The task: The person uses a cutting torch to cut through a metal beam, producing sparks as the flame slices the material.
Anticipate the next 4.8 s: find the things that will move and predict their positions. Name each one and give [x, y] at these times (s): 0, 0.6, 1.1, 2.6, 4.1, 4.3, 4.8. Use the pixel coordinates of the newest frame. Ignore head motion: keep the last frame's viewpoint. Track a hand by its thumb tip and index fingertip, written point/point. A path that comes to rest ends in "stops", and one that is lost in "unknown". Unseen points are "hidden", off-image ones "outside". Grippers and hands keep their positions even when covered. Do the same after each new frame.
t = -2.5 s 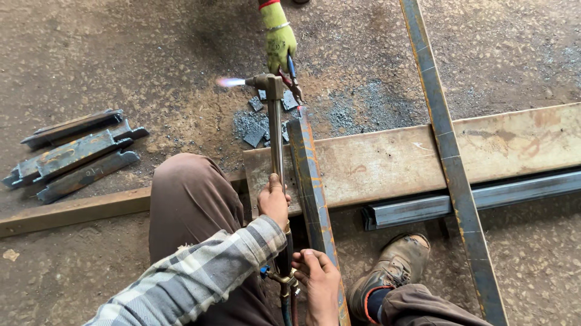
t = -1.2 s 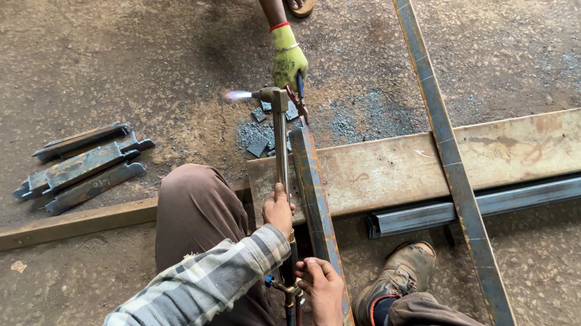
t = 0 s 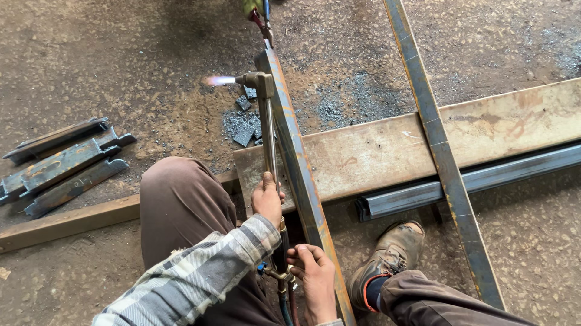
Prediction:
brass and steel cutting torch: [271, 177] [271, 177] [295, 177] [332, 177] [327, 183] stops
left hand: [266, 174]/[279, 187] [265, 174]/[277, 187] [285, 164]/[298, 179] [338, 162]/[331, 169] [334, 163]/[328, 165] stops
right hand: [303, 246]/[295, 248] [303, 247]/[295, 248] [293, 233]/[294, 219] [344, 190]/[325, 215] [340, 189]/[323, 213] stops

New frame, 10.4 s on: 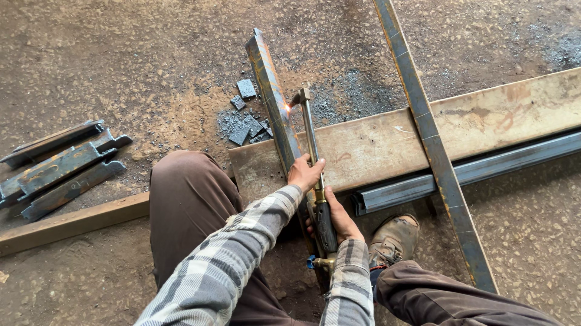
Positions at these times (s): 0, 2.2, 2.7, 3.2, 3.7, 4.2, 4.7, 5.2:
brass and steel cutting torch: [318, 177] hidden hidden [292, 164] [322, 198] stops

